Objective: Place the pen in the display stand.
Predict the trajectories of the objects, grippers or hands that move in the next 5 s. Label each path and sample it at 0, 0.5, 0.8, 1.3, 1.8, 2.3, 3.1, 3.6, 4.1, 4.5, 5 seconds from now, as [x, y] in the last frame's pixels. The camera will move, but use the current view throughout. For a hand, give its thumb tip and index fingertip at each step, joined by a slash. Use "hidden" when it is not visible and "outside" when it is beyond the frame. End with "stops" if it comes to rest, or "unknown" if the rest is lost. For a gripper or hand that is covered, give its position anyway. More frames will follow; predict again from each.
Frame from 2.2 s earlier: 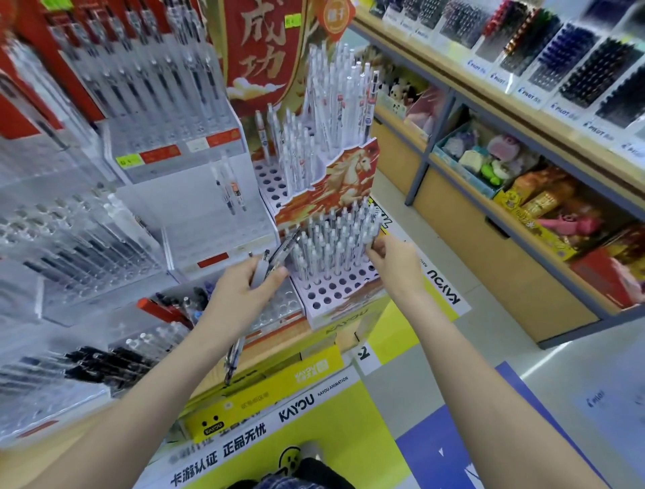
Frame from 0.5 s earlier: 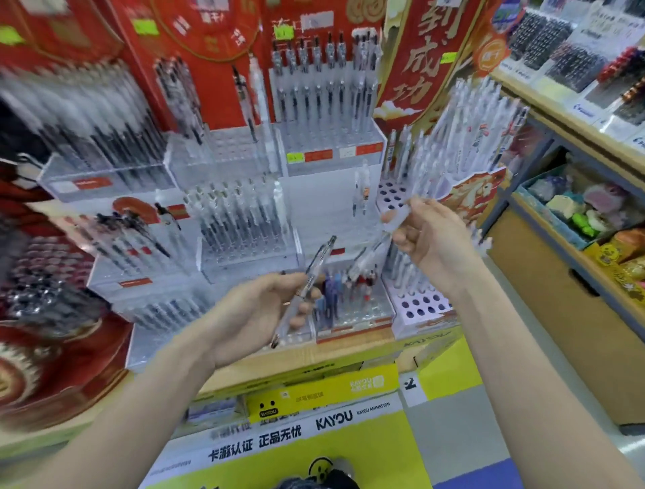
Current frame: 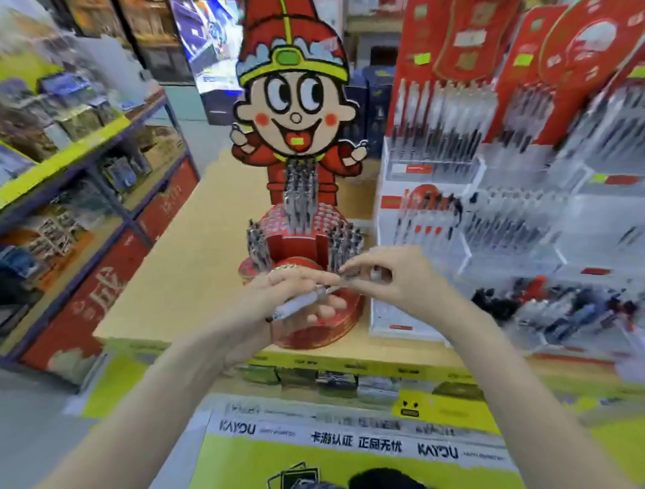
grey pen with black clicker: [348, 277] [234, 254] [240, 231] [218, 221] [231, 238] [232, 235] hidden hidden hidden hidden hidden
grey pen with black clicker: [422, 290] [213, 287] [217, 264] [204, 231] [209, 227] [197, 224] [206, 225] [224, 227] [234, 240] [241, 244] [246, 235]
grey pen with dark tip: hidden hidden hidden hidden hidden hidden [183, 217] [208, 231] [235, 250] stops
right hand: [345, 284]/[336, 269] [216, 243]/[215, 235] [237, 210]/[235, 212] [233, 208]/[225, 206] [234, 232]/[237, 233] [239, 224]/[242, 227] [213, 237]/[212, 235] [225, 218]/[236, 220] [237, 237]/[245, 235] [242, 240]/[247, 240] [232, 233]/[250, 223]

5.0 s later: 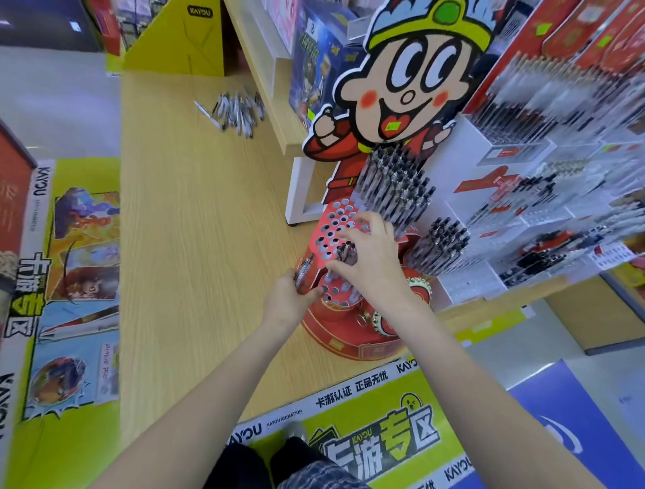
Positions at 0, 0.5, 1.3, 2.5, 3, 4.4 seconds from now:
grey pen with dark tip: [304, 270] [315, 272] [339, 270] hidden hidden hidden
left hand: [323, 284]/[307, 284] [319, 279]/[318, 290] [318, 306]/[330, 290] [217, 230]/[229, 221] [205, 120]/[205, 106] [184, 117]/[183, 116]
right hand: [327, 258]/[337, 238] [359, 239]/[361, 232] [369, 254]/[367, 246] [257, 193]/[256, 188] [229, 133]/[239, 129] [201, 114]/[194, 116]

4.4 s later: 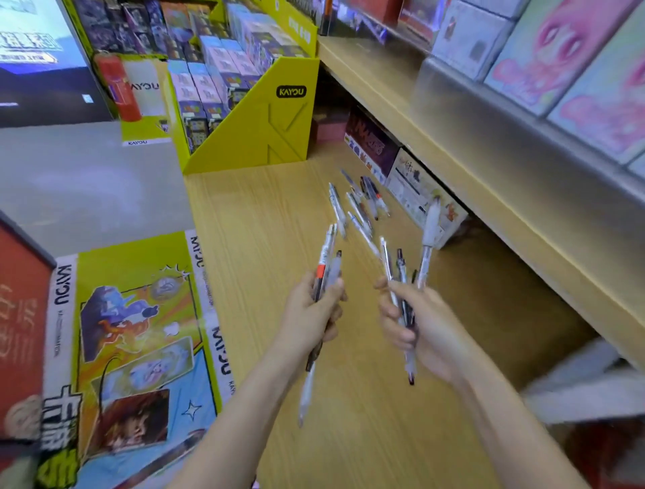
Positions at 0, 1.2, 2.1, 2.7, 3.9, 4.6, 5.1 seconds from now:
white and black pen with red label: [321, 282] hidden outside outside outside outside outside
slim white gel pen: [388, 272] hidden outside outside outside hidden hidden
clear pen with black clicker: [403, 282] hidden outside outside hidden outside outside
pen with frosted grip: [425, 257] hidden outside outside outside outside outside
translucent grey pen: [334, 274] hidden outside outside outside outside outside
white pen with frosted barrel: [307, 388] hidden hidden hidden outside outside outside

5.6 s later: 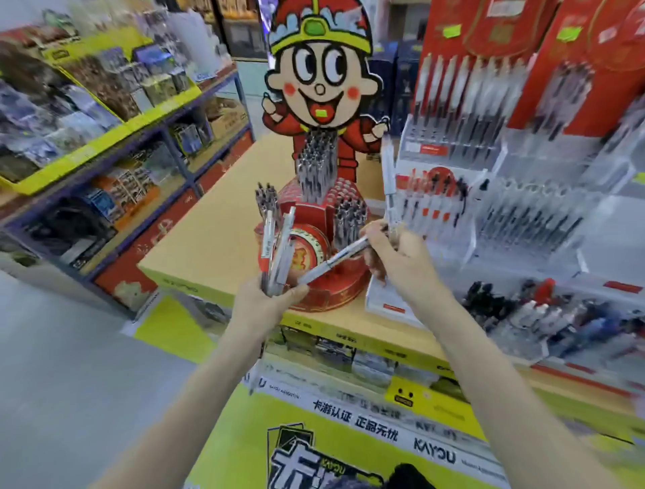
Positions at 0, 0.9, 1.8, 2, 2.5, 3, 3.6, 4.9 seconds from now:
white and black pen with red label: [266, 257] [212, 191] [200, 176] [197, 155] [198, 160] [208, 182] [214, 184] [192, 153]
clear pen with black clicker: [338, 258] [254, 214] hidden hidden hidden hidden hidden hidden
pen with frosted grip: [389, 192] [248, 196] [252, 198] [229, 193] [209, 170] [235, 205] [252, 212] hidden
translucent grey pen: [283, 267] [220, 194] [206, 180] [205, 158] [206, 167] [213, 189] [218, 190] [206, 191]
white retractable pen: [283, 242] [222, 180] [210, 165] [208, 140] [211, 149] [219, 175] [224, 176] [204, 147]
white pen with frosted barrel: [256, 371] [188, 253] [171, 228] [172, 214] [169, 215] [174, 231] [178, 233] [162, 202]
left hand: [306, 283]/[301, 279] [227, 206]/[225, 204] [211, 186]/[216, 187] [206, 164]/[213, 174] [210, 187]/[205, 179] [215, 203]/[214, 199] [218, 202]/[219, 202] [194, 169]/[209, 178]
right hand: [366, 226]/[361, 245] [263, 219]/[273, 206] [250, 206]/[264, 213] [223, 198]/[242, 202] [214, 172]/[211, 169] [236, 197]/[242, 208] [248, 209]/[256, 223] [216, 188]/[226, 183]

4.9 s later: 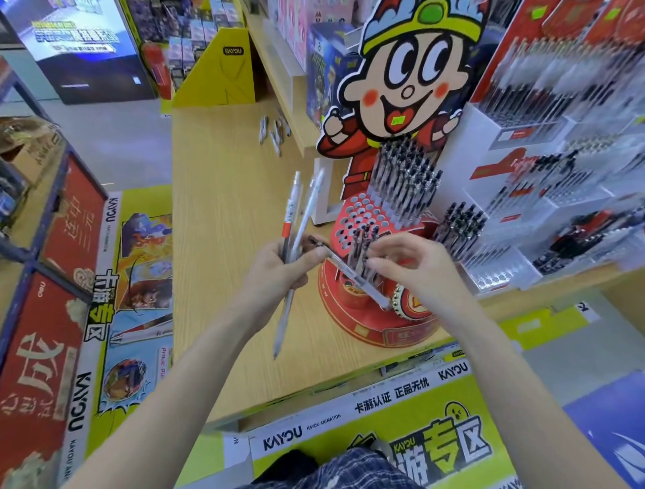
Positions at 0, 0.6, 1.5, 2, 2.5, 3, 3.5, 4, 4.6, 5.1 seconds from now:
white and black pen with red label: [287, 228] [302, 250] [327, 238] [301, 226] [305, 223] [307, 228] [500, 218] outside outside outside
translucent grey pen: [350, 273] [356, 254] [372, 255] hidden hidden hidden hidden hidden hidden hidden
white retractable pen: [307, 212] [316, 236] [345, 231] [342, 216] [345, 216] [382, 230] [568, 299] outside outside outside
white pen with frosted barrel: [283, 323] [291, 334] [307, 311] [316, 299] [314, 307] [311, 313] [505, 291] outside outside outside
left hand: [328, 251]/[327, 253] [328, 267]/[329, 266] [351, 258]/[345, 259] [329, 234]/[331, 236] [333, 234]/[339, 241] [340, 252]/[347, 247] [517, 250]/[543, 232] outside outside outside
right hand: [366, 261]/[367, 249] [355, 236]/[349, 234] [369, 260]/[373, 235] [380, 244]/[382, 229] [360, 200]/[358, 194] [403, 225]/[395, 214] [560, 264]/[557, 277] outside outside outside

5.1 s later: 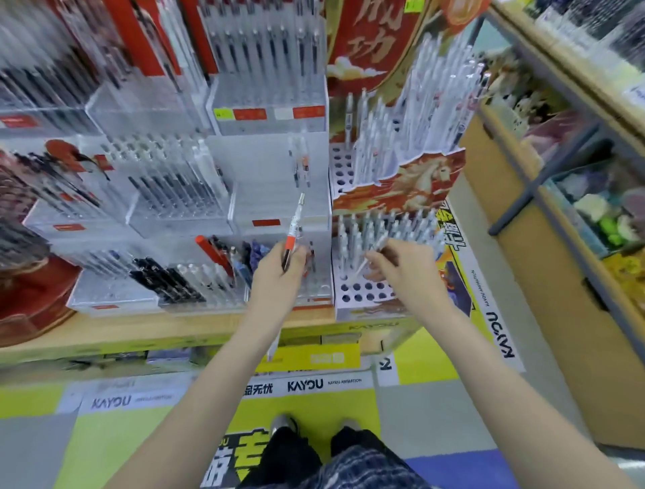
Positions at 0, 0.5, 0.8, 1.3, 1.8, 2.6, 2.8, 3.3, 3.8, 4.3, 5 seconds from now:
white and black pen with red label: [290, 241] [286, 239] [325, 272] [400, 263] [369, 265] [33, 123] outside outside outside outside outside
white retractable pen: [369, 257] [346, 261] hidden hidden hidden hidden hidden hidden hidden hidden hidden
white pen with frosted barrel: [273, 345] [262, 343] [271, 320] [285, 284] [283, 287] outside outside outside outside outside outside
left hand: [300, 242]/[304, 258] [299, 241]/[303, 258] [334, 280]/[330, 282] [292, 280]/[300, 267] [288, 278]/[296, 265] [39, 190]/[41, 194] outside outside outside outside outside
right hand: [367, 249]/[378, 266] [343, 272]/[352, 284] [347, 251]/[344, 255] [413, 251]/[407, 249] [370, 257]/[362, 254] [52, 114]/[52, 125] outside outside outside outside/[12, 94] outside

